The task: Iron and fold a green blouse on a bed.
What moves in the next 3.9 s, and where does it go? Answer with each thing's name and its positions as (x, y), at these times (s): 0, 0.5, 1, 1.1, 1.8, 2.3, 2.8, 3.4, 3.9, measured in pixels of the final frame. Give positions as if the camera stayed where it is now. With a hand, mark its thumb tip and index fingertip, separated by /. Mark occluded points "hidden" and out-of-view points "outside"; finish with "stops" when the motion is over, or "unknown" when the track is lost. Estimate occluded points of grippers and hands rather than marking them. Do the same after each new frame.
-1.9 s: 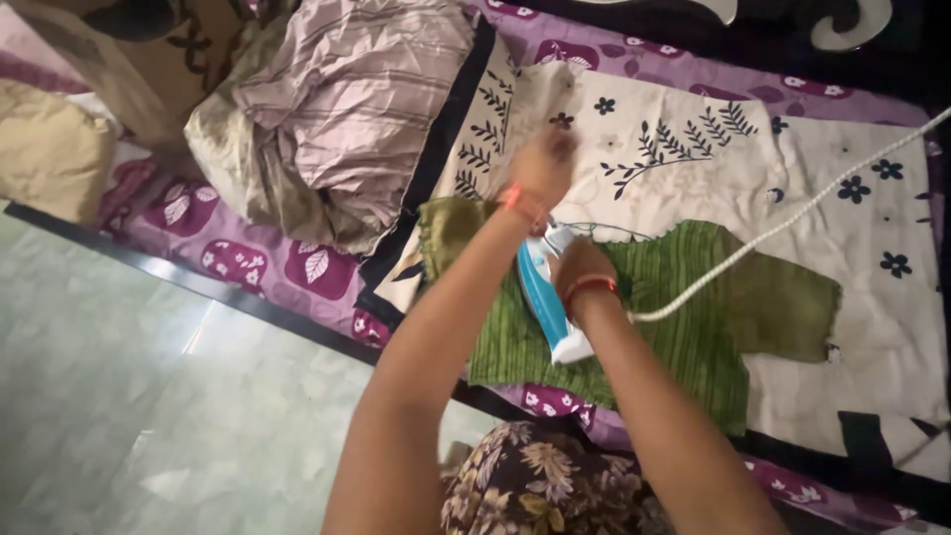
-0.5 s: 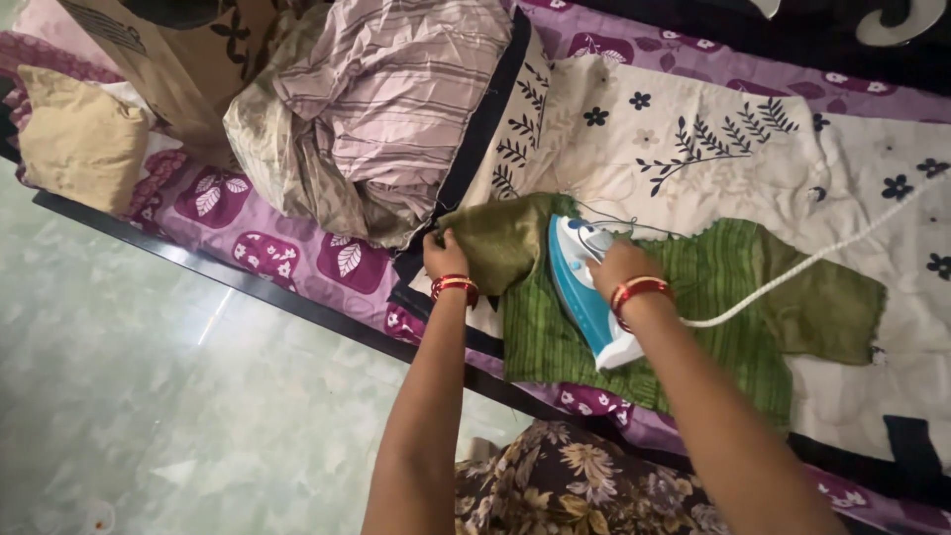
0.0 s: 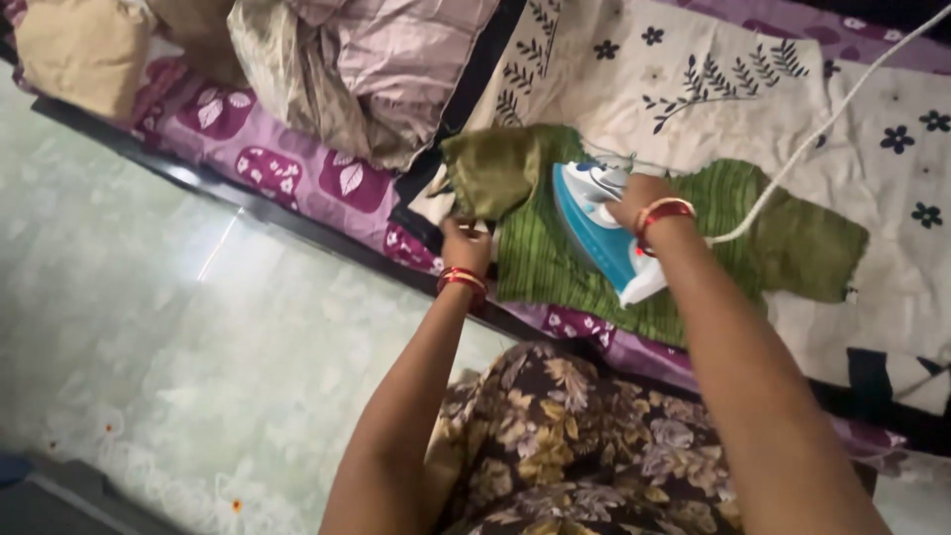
blue and white steam iron: (603, 227) (613, 249) (614, 256) (611, 256) (595, 284) (551, 270) (552, 275) (613, 296) (580, 262)
left hand: (481, 231)/(464, 220) (499, 269)/(489, 265) (505, 299)/(515, 281) (501, 299)/(514, 283) (491, 309)/(496, 299) (492, 311)/(497, 303) (498, 311)/(500, 302) (474, 276)/(477, 263) (505, 299)/(486, 249)
right hand: (605, 206)/(627, 197) (625, 239)/(644, 223) (632, 244)/(642, 222) (631, 241)/(643, 222) (612, 275)/(607, 252) (569, 260)/(568, 241) (571, 263)/(565, 245) (635, 287)/(626, 272) (597, 248)/(590, 230)

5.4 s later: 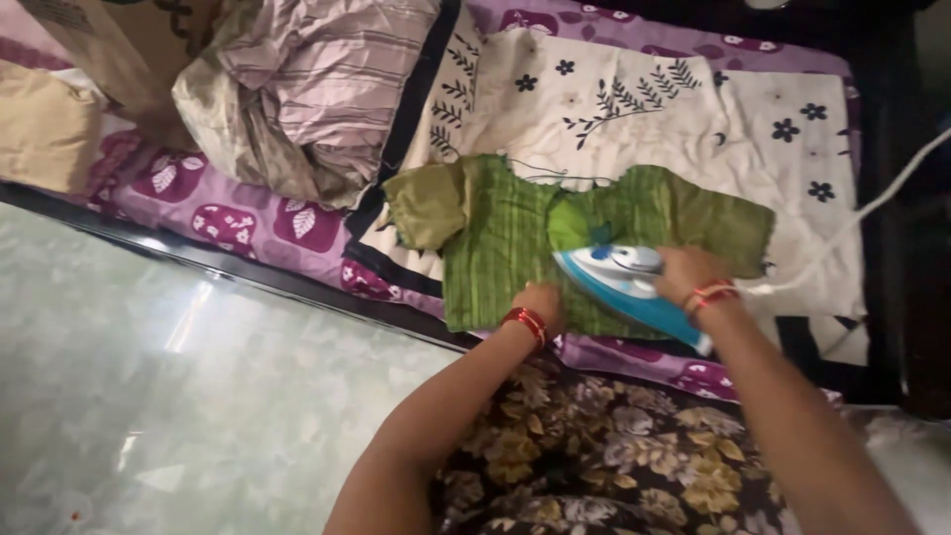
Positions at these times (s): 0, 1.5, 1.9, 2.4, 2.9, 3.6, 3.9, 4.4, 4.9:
blue and white steam iron: (633, 291) (696, 312) (655, 270) (665, 295) (627, 279) (671, 278) (649, 220) (655, 222) (794, 149)
left hand: (557, 311)/(553, 299) (580, 322)/(582, 313) (585, 329)/(586, 310) (588, 252)/(575, 236) (568, 245)/(560, 233) (596, 287)/(590, 242) (597, 291)/(586, 246) (584, 250)/(576, 216) (588, 254)/(584, 228)
right hand: (659, 279)/(658, 264) (716, 298)/(703, 276) (668, 250)/(669, 239) (665, 281)/(685, 278) (626, 269)/(641, 268) (671, 272)/(689, 274) (660, 213)/(662, 216) (656, 216)/(666, 206) (796, 176)/(834, 146)

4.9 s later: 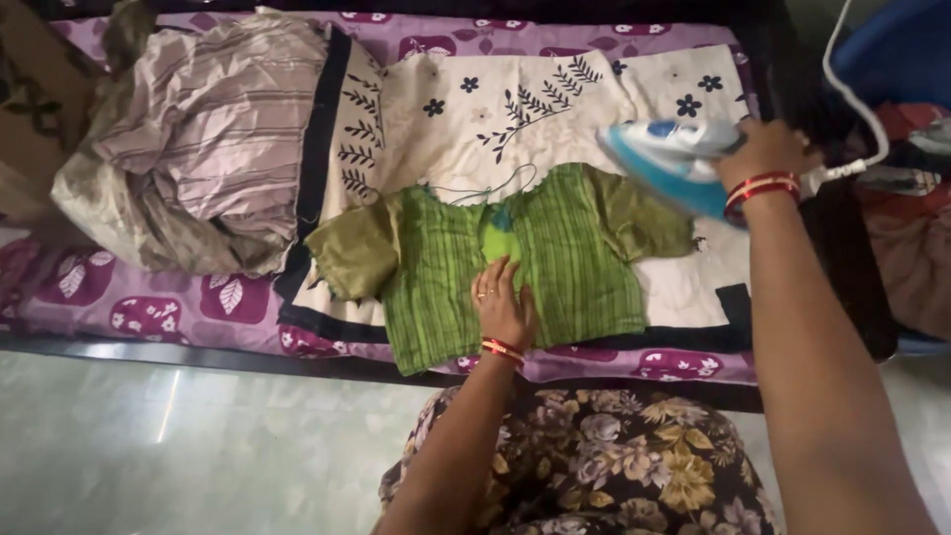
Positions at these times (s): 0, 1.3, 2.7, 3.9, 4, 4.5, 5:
blue and white steam iron: (687, 163) (671, 93) (692, 105) stops
left hand: (525, 287)/(514, 263) (515, 274)/(507, 248) (577, 321)/(585, 315) (572, 283)/(522, 254) (570, 283)/(519, 254) (549, 268)/(501, 243) (546, 277)/(501, 257)
right hand: (706, 169)/(734, 133) (677, 145)/(702, 129) (516, 199)/(518, 192) (539, 98)/(545, 87) (549, 79)/(553, 69) (459, 228)/(455, 219) (512, 149)/(505, 137)

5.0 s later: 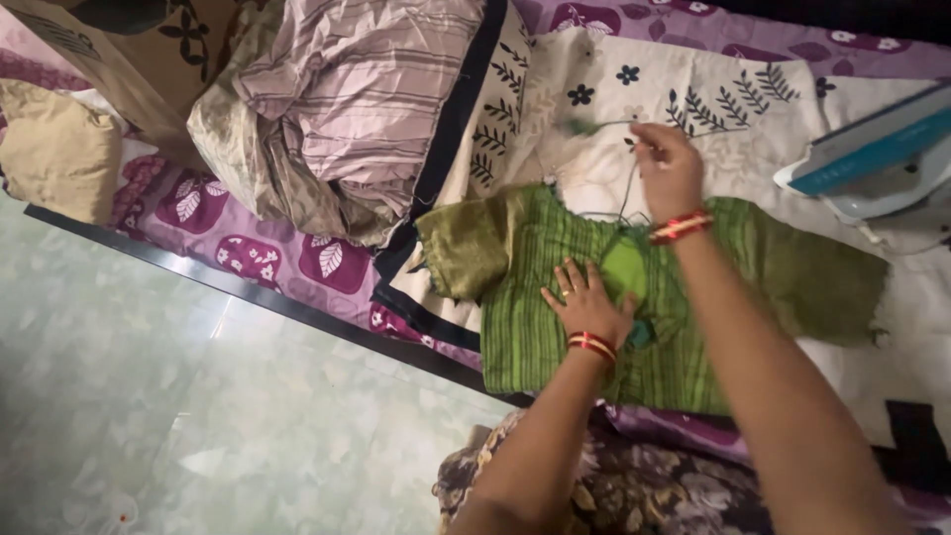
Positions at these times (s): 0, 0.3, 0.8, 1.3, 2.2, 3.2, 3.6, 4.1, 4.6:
green striped blouse: (627, 297) (627, 297) (627, 297) (627, 297) (621, 294) (565, 336) (530, 276) (532, 274) (524, 272)
left hand: (630, 298)/(585, 261) (613, 281)/(596, 253) (604, 307)/(607, 280) (559, 307)/(554, 277) (609, 345)/(605, 312) (618, 381)/(598, 374) (508, 329)/(474, 301) (498, 335)/(483, 330) (477, 329)/(470, 322)
right hand: (637, 144)/(634, 128) (672, 289)/(662, 274) (668, 277)/(658, 257) (637, 336)/(645, 306) (777, 323)/(774, 318) (712, 274)/(737, 224) (463, 280)/(461, 238) (454, 304)/(426, 283) (607, 297)/(609, 286)

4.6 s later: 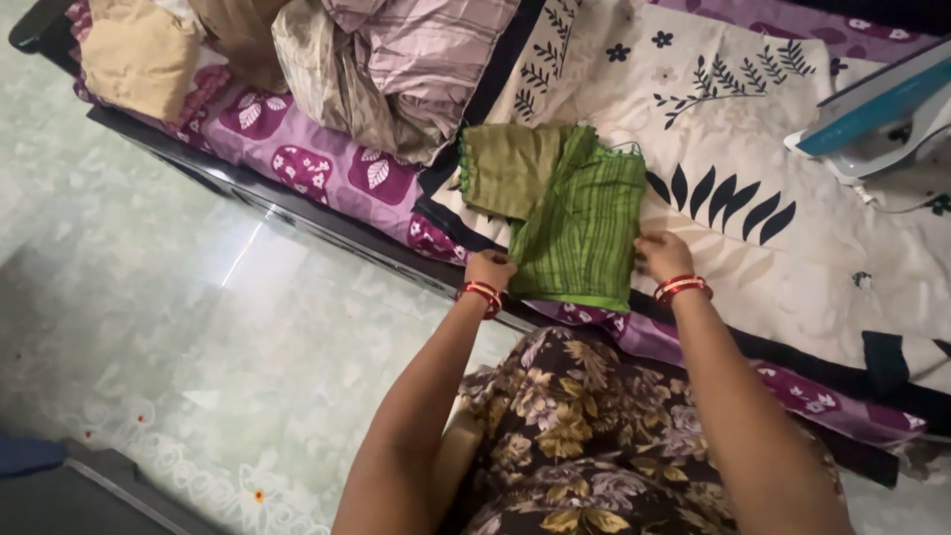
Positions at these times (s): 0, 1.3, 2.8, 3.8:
green striped blouse: (568, 211) (592, 225) (715, 188) (691, 212)
left hand: (515, 264)/(508, 260) (533, 235)/(524, 233) (609, 46)/(607, 45) (583, 187)/(548, 179)
right hand: (638, 239)/(640, 232) (622, 303)/(623, 265) (855, 224)/(869, 198) (732, 302)/(729, 269)

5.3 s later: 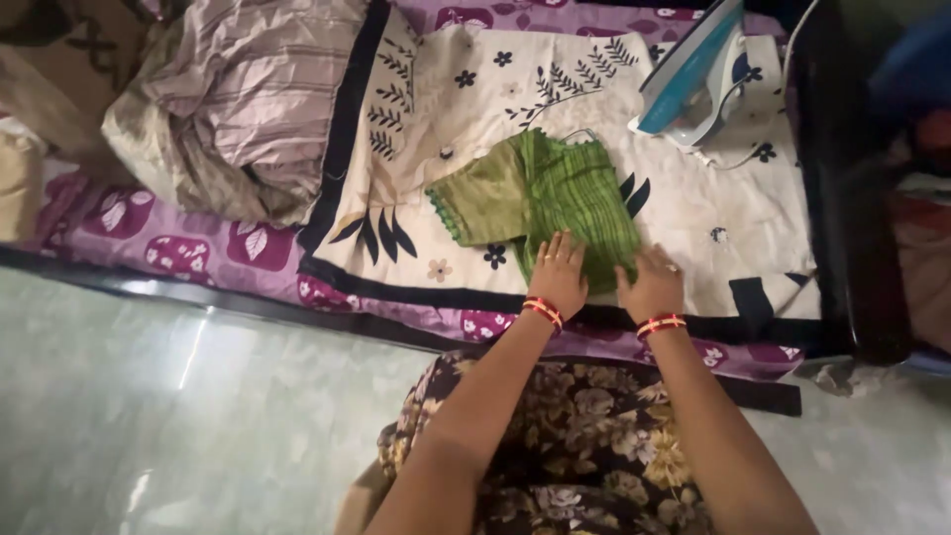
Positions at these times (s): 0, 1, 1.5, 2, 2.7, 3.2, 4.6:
blue and white steam iron: (694, 77) (663, 94) (600, 227) (602, 205) (626, 225) (619, 206) (553, 212)
green striped blouse: (547, 202) (547, 202) (547, 202) (547, 202) (547, 202) (547, 202) (506, 177)
left hand: (584, 281)/(580, 242) (629, 312)/(627, 282) (583, 272)/(561, 230) (582, 281)/(559, 240) (577, 151)/(587, 142) (602, 153)/(602, 150) (459, 206)/(436, 199)
right hand: (622, 268)/(636, 253) (668, 97)/(705, 94) (592, 212)/(629, 213) (602, 181)/(633, 184) (622, 207)/(645, 215) (614, 211)/(645, 222) (547, 201)/(575, 203)

